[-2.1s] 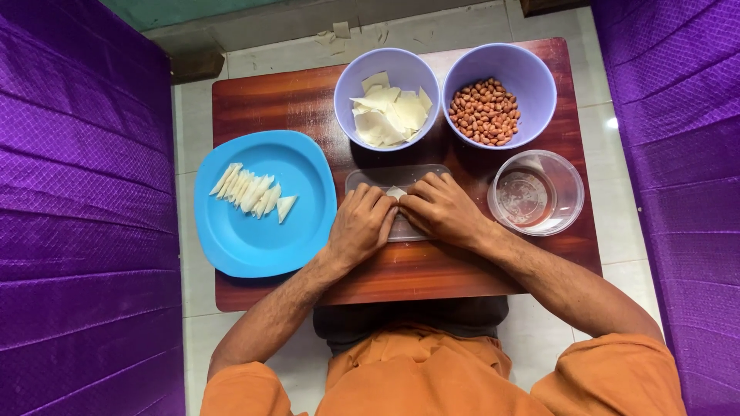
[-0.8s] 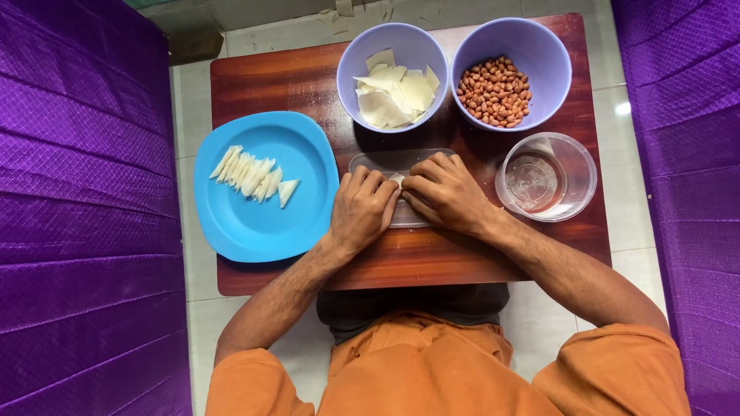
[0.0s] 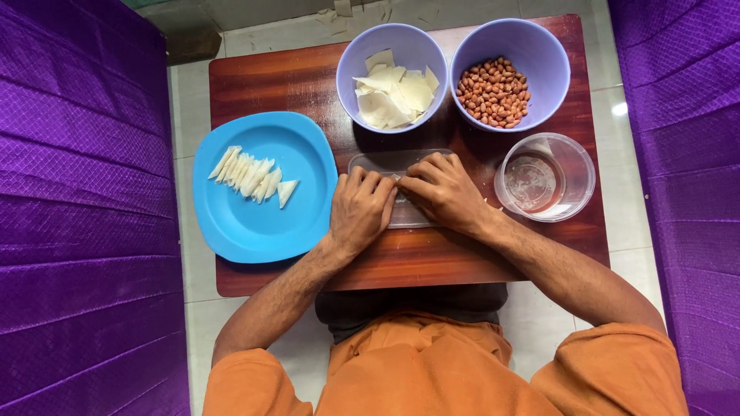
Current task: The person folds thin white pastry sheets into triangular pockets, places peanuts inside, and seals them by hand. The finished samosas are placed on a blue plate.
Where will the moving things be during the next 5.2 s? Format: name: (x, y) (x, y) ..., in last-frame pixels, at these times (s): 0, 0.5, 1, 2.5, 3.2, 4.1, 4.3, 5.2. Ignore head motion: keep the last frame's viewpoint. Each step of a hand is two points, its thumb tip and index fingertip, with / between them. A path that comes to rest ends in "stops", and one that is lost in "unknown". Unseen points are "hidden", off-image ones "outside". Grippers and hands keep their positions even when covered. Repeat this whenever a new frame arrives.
thin white pastry sheet: (395, 179) (395, 179) (398, 182) (411, 198) (404, 198) (398, 186) (405, 192) (414, 194)
left hand: (393, 186)/(390, 184) (392, 182)/(388, 182) (398, 183)/(388, 185) (405, 199)/(407, 225) (412, 205)/(415, 215) (398, 189)/(404, 185) (406, 193)/(410, 190) (411, 196)/(413, 194)
right hand: (405, 186)/(400, 181) (406, 188)/(400, 182) (407, 187)/(401, 180) (411, 209)/(402, 191) (414, 200)/(412, 196) (426, 194)/(428, 159) (471, 187)/(480, 140) (514, 180)/(527, 162)

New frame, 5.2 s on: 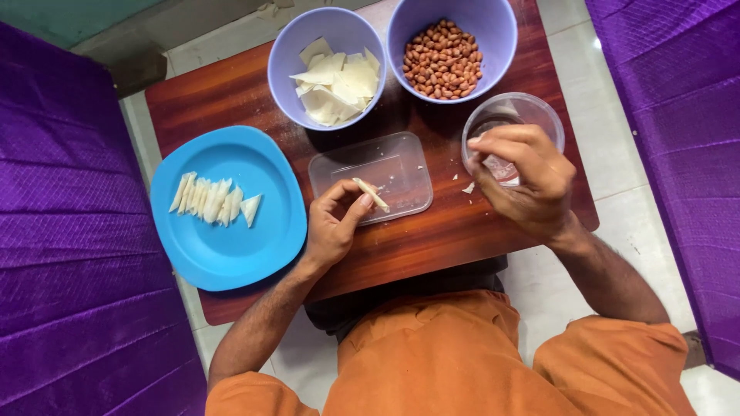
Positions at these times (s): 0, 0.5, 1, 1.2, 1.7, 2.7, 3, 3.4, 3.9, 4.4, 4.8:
thin white pastry sheet: (371, 194) (352, 189) (356, 193) (359, 193) (357, 192) (360, 193) (351, 198) (343, 199) (356, 189) (361, 198) (361, 199)
left hand: (367, 198)/(371, 194) (350, 190)/(358, 186) (353, 194)/(361, 190) (357, 194)/(364, 189) (355, 193)/(364, 188) (355, 195)/(363, 191) (348, 196)/(356, 197) (343, 194)/(348, 201) (364, 197)/(362, 190) (370, 204)/(367, 189) (372, 202)/(367, 188)
right hand: (465, 163)/(472, 143) (376, 178)/(369, 184) (374, 186)/(377, 188) (373, 180)/(370, 181) (377, 180)/(358, 185) (387, 186)/(374, 190) (375, 190)/(366, 178) (371, 196)/(363, 183) (365, 199)/(360, 184) (369, 194)/(365, 193) (369, 194)/(366, 195)

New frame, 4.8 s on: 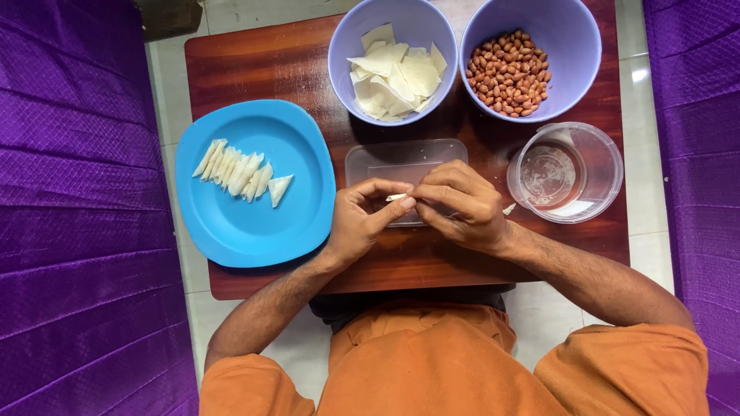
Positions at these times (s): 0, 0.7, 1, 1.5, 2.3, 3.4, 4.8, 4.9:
thin white pastry sheet: (405, 196) (407, 198) (407, 193) (412, 185) (417, 191) (421, 198) (407, 196) (406, 196)
left hand: (414, 202)/(409, 186) (414, 204)/(403, 178) (411, 200)/(399, 175) (400, 192)/(390, 180) (405, 199)/(391, 186) (411, 198)/(413, 199) (407, 200)/(404, 193) (408, 198)/(404, 193)
right hand: (416, 194)/(414, 195) (416, 194)/(416, 194) (413, 194)/(415, 191) (424, 185)/(424, 181) (420, 194)/(419, 186) (414, 207)/(410, 199) (419, 197)/(418, 189) (420, 197)/(419, 190)

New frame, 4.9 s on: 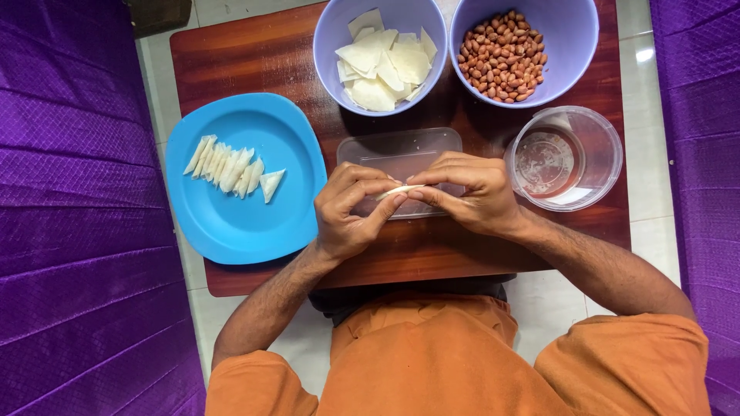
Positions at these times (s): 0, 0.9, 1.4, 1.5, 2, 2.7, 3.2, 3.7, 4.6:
thin white pastry sheet: (400, 190) (398, 188) (396, 190) (396, 189) (401, 188) (410, 184) (416, 187) (418, 184) (412, 189)

